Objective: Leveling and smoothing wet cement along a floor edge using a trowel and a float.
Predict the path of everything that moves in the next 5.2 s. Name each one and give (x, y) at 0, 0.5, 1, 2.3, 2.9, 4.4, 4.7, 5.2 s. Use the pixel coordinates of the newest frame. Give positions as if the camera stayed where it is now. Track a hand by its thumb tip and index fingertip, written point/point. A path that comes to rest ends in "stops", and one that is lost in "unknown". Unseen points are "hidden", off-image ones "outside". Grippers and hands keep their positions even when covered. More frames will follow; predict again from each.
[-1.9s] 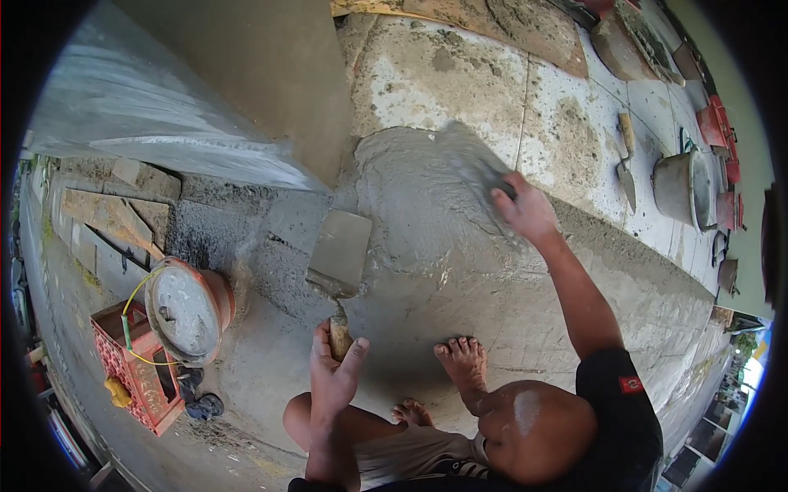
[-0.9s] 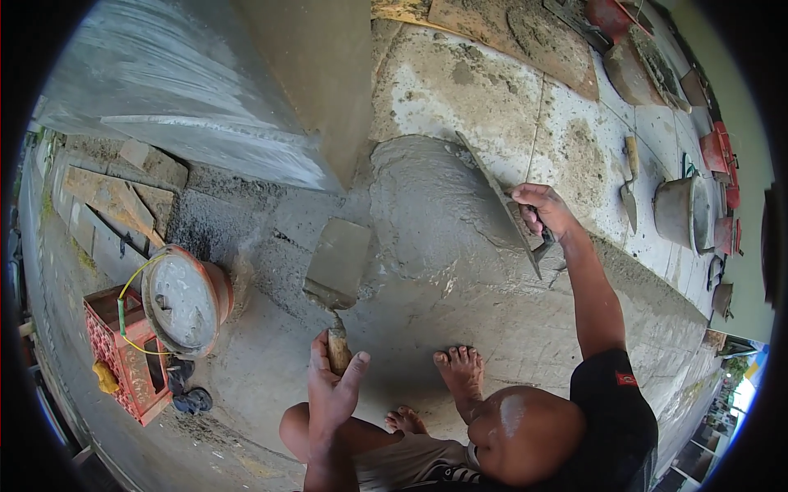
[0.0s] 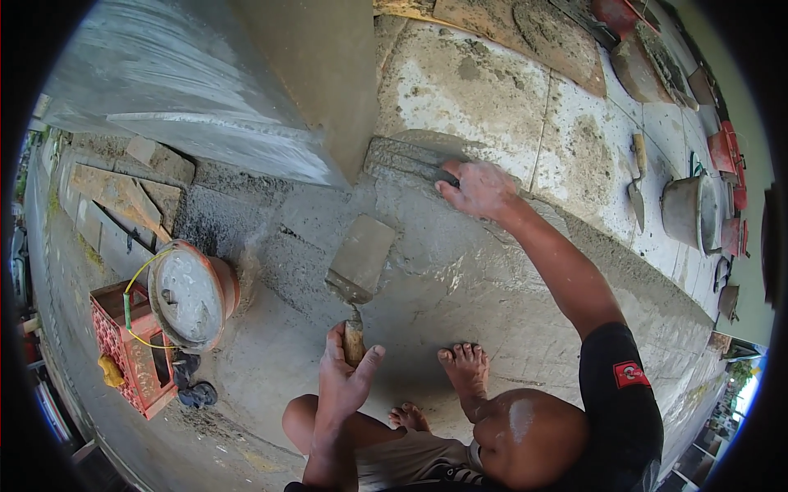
square trowel with wooden handle: (358, 269) (350, 275) (313, 279) (325, 272) (359, 258) (322, 301) (311, 337) (329, 319)
long rectangular cement float: (431, 169) (446, 177) (448, 262) (451, 223) (480, 252) (420, 311) (451, 238) (396, 278)
left hand: (378, 348)/(353, 327) (375, 352)/(347, 331) (350, 354)/(327, 337) (344, 338)/(329, 332) (372, 327)/(357, 318) (347, 388)/(320, 370) (314, 423)/(287, 400) (337, 349)/(340, 347)
right hand: (443, 187)/(450, 173) (457, 192)/(463, 178) (454, 287)/(455, 265) (429, 253)/(427, 244) (475, 269)/(475, 264) (439, 328)/(430, 303) (463, 265)/(468, 236) (426, 311)/(415, 273)

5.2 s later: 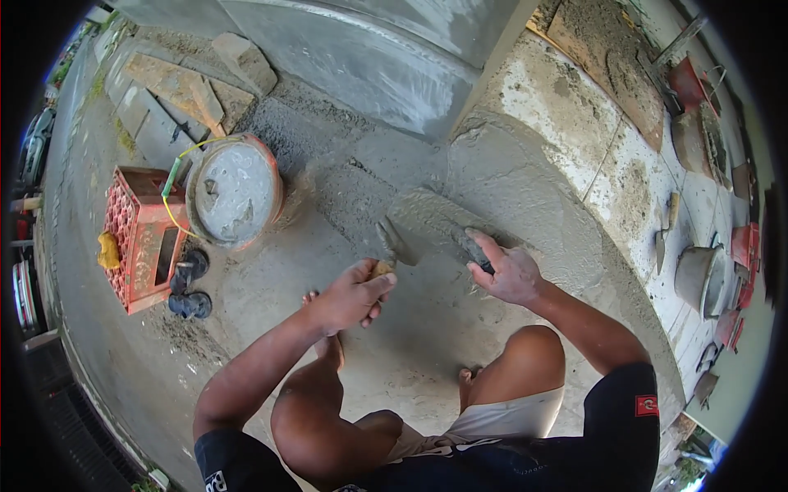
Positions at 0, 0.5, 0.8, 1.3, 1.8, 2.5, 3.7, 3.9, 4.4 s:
square trowel with wooden handle: (394, 245) (403, 216) (429, 212) (493, 265) (486, 252) (485, 269) (393, 195) (340, 161) (333, 169)
long rectangular cement float: (458, 232) (486, 218) (490, 249) (545, 276) (541, 317) (535, 274) (528, 234) (480, 198) (492, 200)
left hand: (394, 275)/(391, 278) (372, 250)/(373, 256) (406, 256)/(406, 257) (436, 266)/(433, 293) (423, 277)/(418, 295) (429, 289)/(417, 308) (358, 258)/(361, 244) (327, 226)/(327, 216) (316, 224)/(317, 216)
right hand: (476, 270)/(476, 233) (493, 260)/(509, 230) (478, 278)/(496, 253) (548, 298)/(553, 290) (546, 341)/(555, 328) (518, 297)/(537, 290) (529, 246)/(551, 236) (467, 206)/(487, 194) (480, 203)/(490, 201)

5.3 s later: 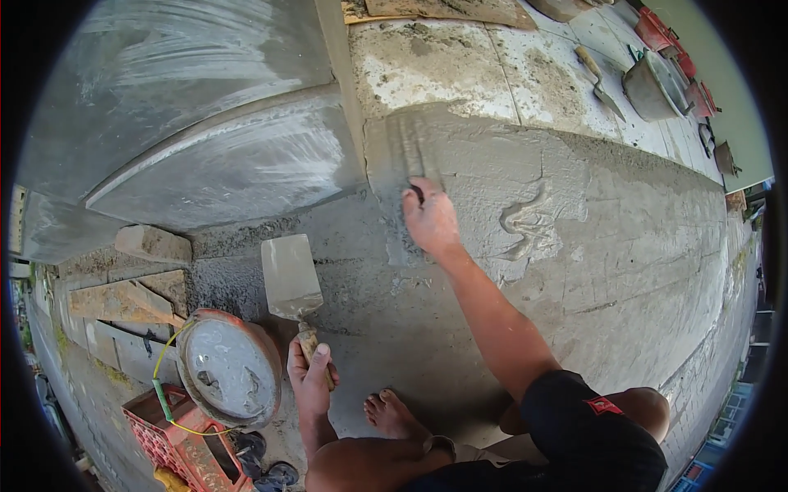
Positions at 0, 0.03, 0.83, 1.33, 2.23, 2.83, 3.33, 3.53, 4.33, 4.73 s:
square trowel with wooden handle: (293, 287) (292, 286) (300, 281) (301, 279) (300, 281) (308, 274) (304, 277) (300, 275) (288, 270) (297, 271)
long rectangular cement float: (414, 183) (434, 183) (576, 213) (404, 204) (438, 191) (442, 181) (541, 211) (412, 239) (451, 228) (398, 194)
left hand: (322, 346)/(316, 340) (321, 345)/(315, 340) (327, 342)/(318, 335) (334, 340)/(324, 331) (331, 341)/(322, 331) (332, 338)/(323, 332) (338, 339)/(325, 332) (334, 335)/(324, 327) (318, 335)/(309, 325) (324, 338)/(315, 327)
right hand: (413, 189)/(417, 182) (426, 190)/(430, 182) (577, 211)/(574, 206) (407, 216)/(400, 208) (430, 194)/(434, 185) (436, 188)/(437, 189) (541, 217)/(536, 208) (404, 261)/(402, 248) (442, 239)/(439, 228) (395, 197)/(392, 188)

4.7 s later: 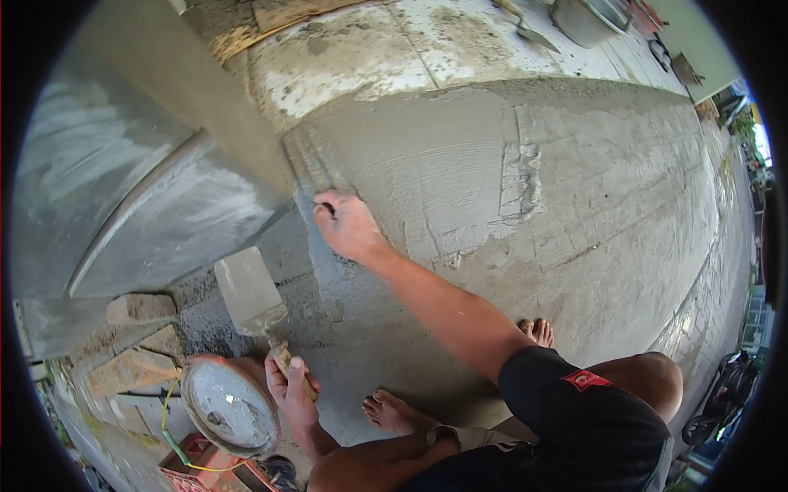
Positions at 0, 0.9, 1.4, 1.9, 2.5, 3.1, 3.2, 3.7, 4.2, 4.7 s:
square trowel with wooden handle: (254, 301) (261, 288) (288, 278) (344, 258) (345, 258) (339, 262) (337, 257) (340, 257) (340, 257) (323, 267)
long rectangular cement float: (326, 199) (489, 247) (563, 163) (462, 161) (561, 126) (551, 126) (539, 125) (506, 104) (436, 134) (476, 144)
left hand: (293, 358)/(286, 349) (290, 349)/(284, 353) (305, 372)/(295, 355) (362, 361)/(352, 345) (368, 359)/(353, 337) (371, 374)/(354, 348) (372, 368)/(353, 346) (372, 375)/(358, 354) (377, 378)/(361, 346) (367, 385)/(342, 364)
right hand: (322, 204)/(321, 195) (505, 281)/(494, 250) (574, 157)/(573, 149) (479, 182)/(476, 173) (569, 126)/(568, 121) (548, 132)/(551, 120) (545, 128)/(548, 117) (514, 98)/(514, 100) (444, 154)/(446, 142) (486, 155)/(486, 140)

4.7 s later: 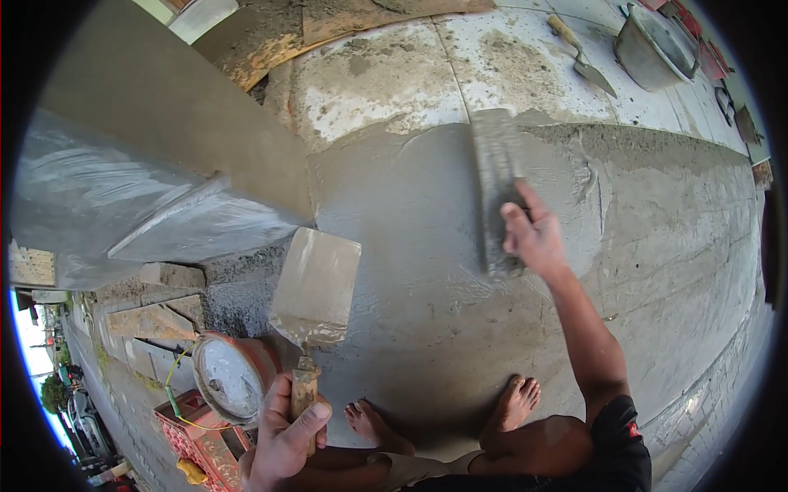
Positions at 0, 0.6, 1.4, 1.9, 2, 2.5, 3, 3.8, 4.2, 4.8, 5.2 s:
square trowel with wooden handle: (314, 300) (297, 308) (376, 292) (375, 292) (384, 291) (389, 288) (410, 287) (386, 292) (373, 296) (353, 300) (310, 303)
long rectangular cement float: (502, 193) (451, 176) (534, 161) (548, 189) (515, 188) (608, 182) (599, 161) (479, 194) (552, 163) (603, 218) (447, 194)
left hand: (322, 405)/(313, 381) (302, 420)/(297, 384) (375, 392)/(367, 373) (374, 389)/(367, 369) (380, 392)/(373, 373) (386, 387)/(375, 371) (405, 390)/(397, 374) (387, 398)/(377, 383) (375, 398)/(363, 380) (358, 409)/(341, 379) (327, 415)/(310, 382)
right hand: (508, 209)/(516, 189) (437, 192)/(456, 174) (542, 158)/(544, 147) (559, 204)/(564, 182) (523, 210)/(529, 193) (615, 179)/(615, 176) (604, 154)/(604, 159) (489, 191)/(488, 190) (560, 156)/(559, 156) (617, 212)/(609, 213) (454, 188)/(458, 185)

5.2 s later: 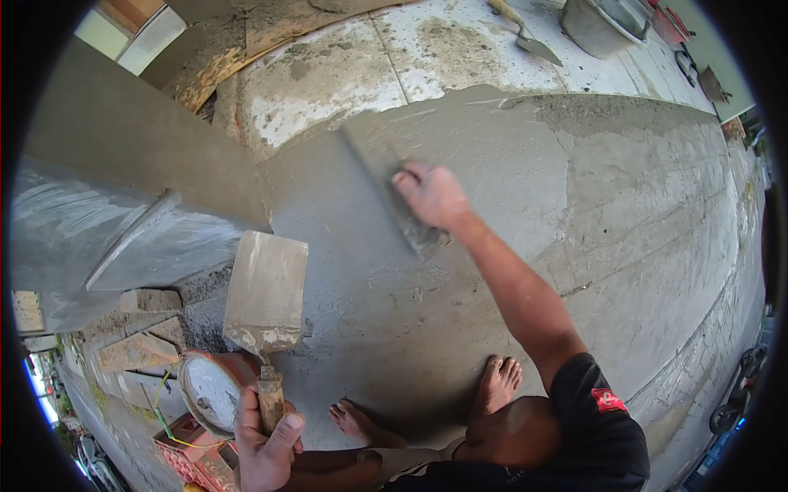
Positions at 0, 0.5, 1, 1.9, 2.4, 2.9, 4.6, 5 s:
square trowel with wooden handle: (266, 305) (303, 293) (334, 280) (277, 304) (254, 324) (261, 322) (276, 293) (241, 316)
long rectangular cement float: (394, 183) (489, 129) (513, 142) (466, 160) (302, 197) (347, 182) (532, 170) (319, 257)
left hand: (296, 414)/(278, 383) (316, 399)/(304, 369) (348, 382)/(335, 371) (323, 417)/(297, 383) (297, 432)/(276, 401) (295, 437)/(271, 401) (310, 410)/(281, 376) (285, 443)/(257, 402)
right hand: (399, 176)/(405, 173) (498, 130)/(502, 130) (522, 137)/(523, 132) (478, 153)/(473, 154) (296, 226)/(304, 202) (331, 205)/(337, 190) (547, 167)/(539, 165) (324, 284)/(333, 255)

